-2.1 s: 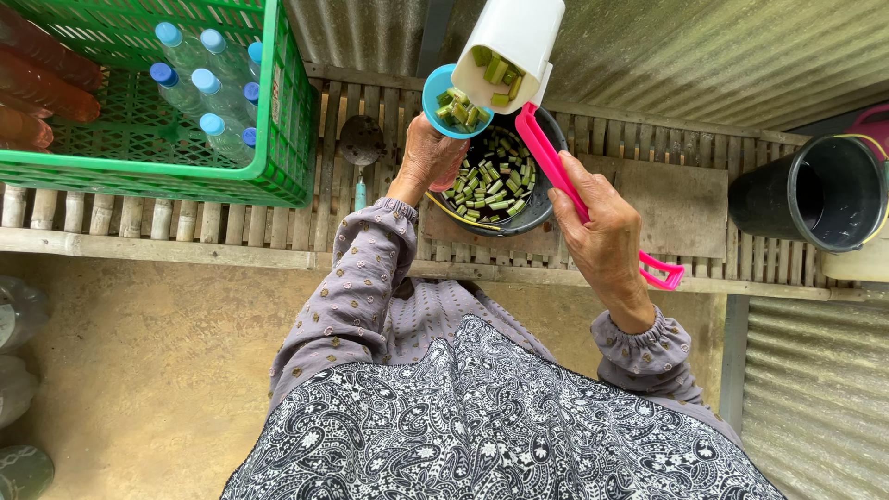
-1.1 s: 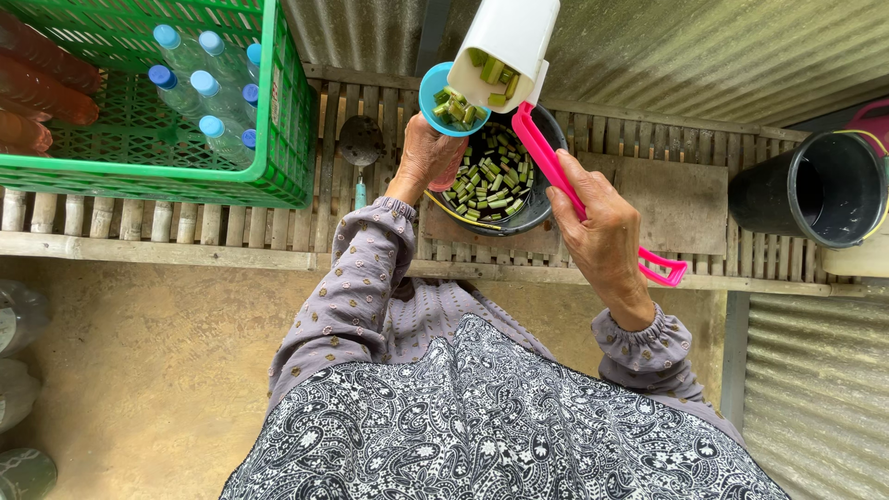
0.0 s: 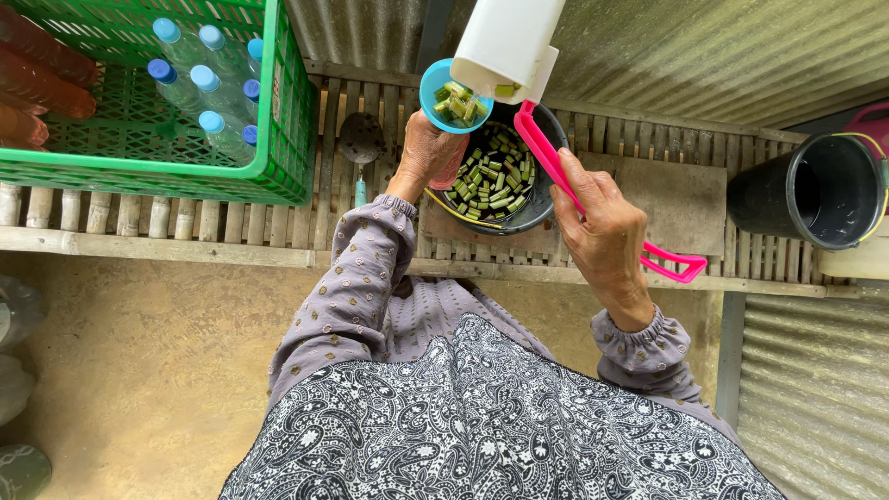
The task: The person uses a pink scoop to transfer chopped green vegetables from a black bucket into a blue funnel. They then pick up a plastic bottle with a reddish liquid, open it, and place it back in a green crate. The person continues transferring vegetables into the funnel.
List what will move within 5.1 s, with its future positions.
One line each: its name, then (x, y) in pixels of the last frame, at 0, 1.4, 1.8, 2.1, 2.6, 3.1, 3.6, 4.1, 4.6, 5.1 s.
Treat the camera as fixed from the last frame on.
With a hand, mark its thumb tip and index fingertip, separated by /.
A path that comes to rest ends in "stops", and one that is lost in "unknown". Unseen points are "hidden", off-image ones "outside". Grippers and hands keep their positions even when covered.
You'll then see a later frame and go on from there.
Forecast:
white scoop with pink handle: (525, 118) (504, 182) (496, 176) (488, 170) stops
blue funnel: (456, 97) (443, 109) (443, 120) (453, 121) (456, 119) (467, 119) (522, 160) (494, 190) (523, 196) (550, 226)
plastic bottle of reddish liquid: (446, 171) (441, 172) (436, 175) (436, 177) (436, 172) (440, 168) (449, 151) (456, 153) (467, 151) (462, 129)
left hand: (471, 118)/(467, 115) (458, 131)/(456, 124) (460, 140)/(454, 130) (467, 144)/(458, 136) (475, 157)/(466, 125) (478, 167)/(465, 120) (468, 173)/(461, 130) (476, 171)/(467, 129) (481, 165)/(472, 127) (462, 140)/(455, 92)
right hand: (556, 189)/(565, 151) (520, 200)/(522, 189) (510, 181)/(524, 154) (465, 162)/(471, 141) (459, 152)/(466, 136) (471, 151)/(482, 138) (516, 181)/(526, 178) (508, 192)/(507, 194) (535, 208)/(536, 202) (560, 228)/(565, 220)

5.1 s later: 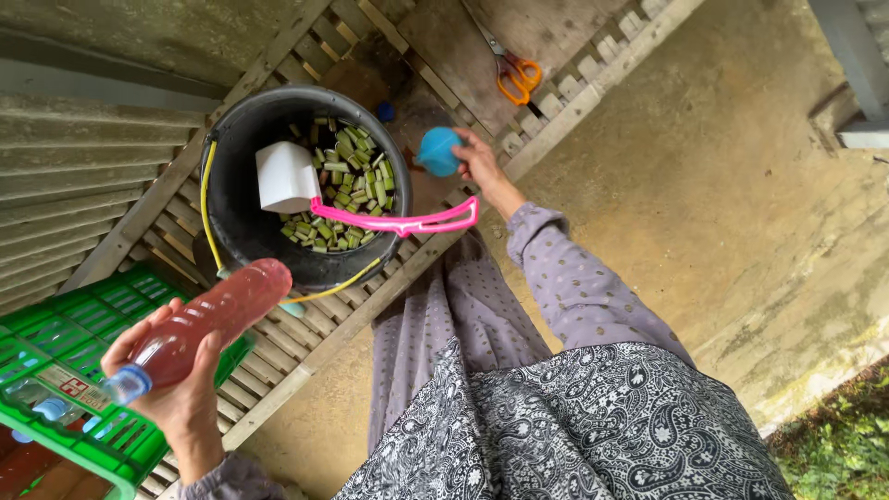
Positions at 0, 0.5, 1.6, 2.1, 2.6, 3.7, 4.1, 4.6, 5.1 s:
blue funnel: (440, 151) (413, 126) hidden hidden hidden hidden hidden hidden hidden
plastic bottle of reddish liquid: (206, 326) (196, 308) (244, 338) (259, 342) (266, 328) (257, 349) (258, 417) outside outside
dark blue bottle cap: (385, 111) (385, 111) (243, 314) (250, 332) (253, 322) (231, 360) (203, 428) outside outside
left hand: (220, 331)/(148, 329) (207, 318)/(132, 315) (268, 336)/(204, 325) (277, 346)/(219, 333) (297, 334)/(222, 324) (307, 324)/(245, 305) (307, 425)/(265, 373) outside outside
right hand: (449, 143)/(447, 123) (414, 104)/(414, 87) (215, 393)/(154, 402) (243, 391)/(213, 407) (242, 388)/(208, 374) (231, 406)/(181, 394) (207, 478)/(174, 443) outside outside

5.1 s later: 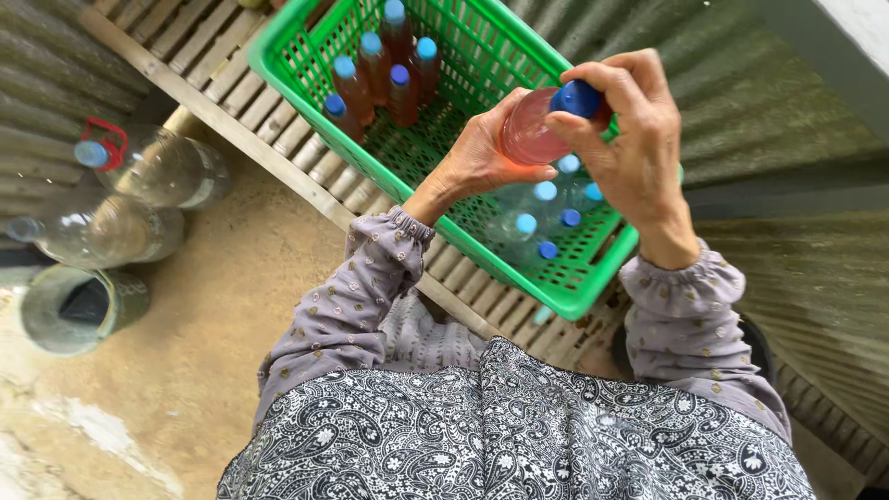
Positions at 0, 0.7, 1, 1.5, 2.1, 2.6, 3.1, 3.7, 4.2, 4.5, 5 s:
plastic bottle of reddish liquid: (539, 128) (397, 82) (383, 92) stops
dark blue bottle cap: (575, 100) (392, 50) (366, 60) (369, 62) (371, 73) (371, 73) (371, 73) (371, 73) (371, 73) (371, 73) hidden
clear plastic bottle: (493, 160) (493, 160) (493, 160) (493, 160) (493, 160) (493, 160) (489, 156) (563, 228) (650, 393) (648, 403) (624, 400)
dark blue bottle cap: (502, 151) (502, 151) (502, 151) (502, 151) (502, 151) (502, 151) (506, 142) (671, 287) (754, 435) (747, 454) (724, 461)
left hand: (553, 177)/(548, 96) (375, 71)/(386, 26) (358, 62)/(372, 43) (362, 74)/(377, 51) (353, 69)/(373, 50) (413, 107)/(419, 75) (482, 177)/(492, 106) (632, 286)/(674, 250) (719, 477)/(744, 422) (712, 476)/(750, 438) (695, 476)/(741, 447)
right hand: (548, 118)/(573, 81) (382, 57)/(386, 35) (357, 67)/(359, 44) (364, 72)/(368, 37) (387, 87)/(392, 59) (496, 153)/(501, 123) (487, 145)/(506, 124) (662, 294)/(692, 278) (747, 450)/(759, 425) (770, 473)/(760, 442) (739, 464)/(738, 451)

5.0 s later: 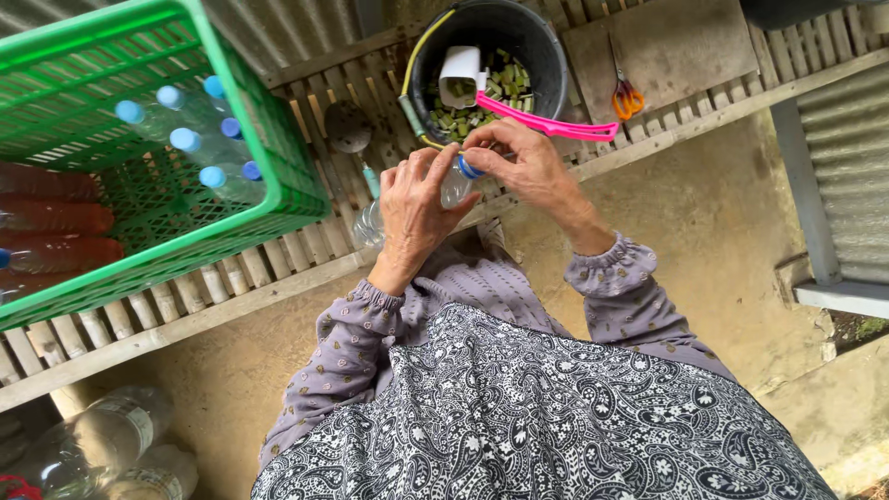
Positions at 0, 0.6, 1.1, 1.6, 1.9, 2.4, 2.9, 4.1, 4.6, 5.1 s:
white scoop with pink handle: (482, 99) (482, 99) (482, 99) (482, 99) (482, 99) (482, 99) (482, 99) (482, 99) (438, 117) (448, 109)
blue funnel: hidden (498, 119) (498, 119) (503, 126) (532, 92) (469, 124) (484, 61) (419, 138) (380, 142) (380, 143)
clear plastic bottle: (424, 197) (438, 197) (441, 200) (426, 200) (440, 207) (454, 200) (425, 151) (412, 185) (386, 189) (388, 188)
dark blue bottle cap: (471, 164) (476, 137) (503, 34) (495, 43) hidden hidden hidden hidden hidden hidden
left hand: (476, 197)/(452, 144) (483, 184)/(462, 138) (455, 159)/(449, 148) (437, 155)/(431, 148) (451, 155)/(448, 141) (434, 150)/(454, 139) (454, 150)/(438, 129) (427, 147)/(402, 126) (400, 142)/(381, 129) (399, 140)/(378, 127)
right hand: (469, 156)/(467, 144) (480, 151)/(465, 133) (495, 38)/(505, 13) (503, 97)/(497, 79) (542, 64)/(544, 56) (532, 94)/(526, 54) (478, 110)/(478, 81) (420, 177)/(403, 170) (453, 143)/(465, 115) (476, 120)/(479, 114)

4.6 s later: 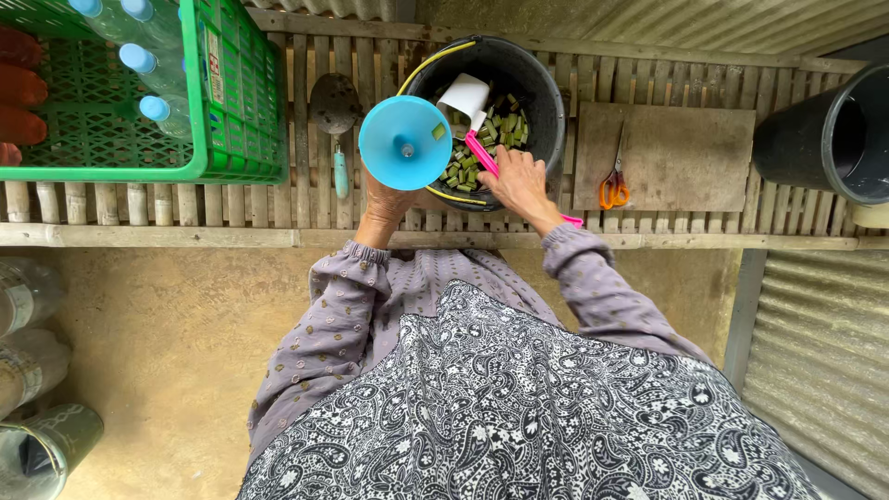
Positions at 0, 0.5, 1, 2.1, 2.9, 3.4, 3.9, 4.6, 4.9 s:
white scoop with pink handle: (472, 140) (483, 138) (494, 143) (536, 114) (525, 124) (527, 126) (524, 128) (532, 126) (532, 125)
blue funnel: (406, 143) (404, 143) (413, 146) (469, 107) (469, 103) (468, 103) (470, 103) (479, 95) (480, 92)
clear plastic bottle: (399, 192) (401, 188) (406, 192) (434, 162) (435, 161) (435, 160) (436, 159) (442, 151) (443, 149)
left hand: (433, 153)/(418, 133) (433, 150)/(415, 130) (442, 152)/(420, 129) (465, 137)/(447, 128) (471, 130)/(454, 127) (475, 132)/(454, 130) (475, 130)/(456, 130) (483, 125)/(466, 119) (482, 124)/(466, 117)
right hand: (479, 170)/(498, 148) (506, 157)/(510, 152) (515, 174)/(522, 175) (564, 211)/(554, 183) (545, 217)/(549, 181) stops

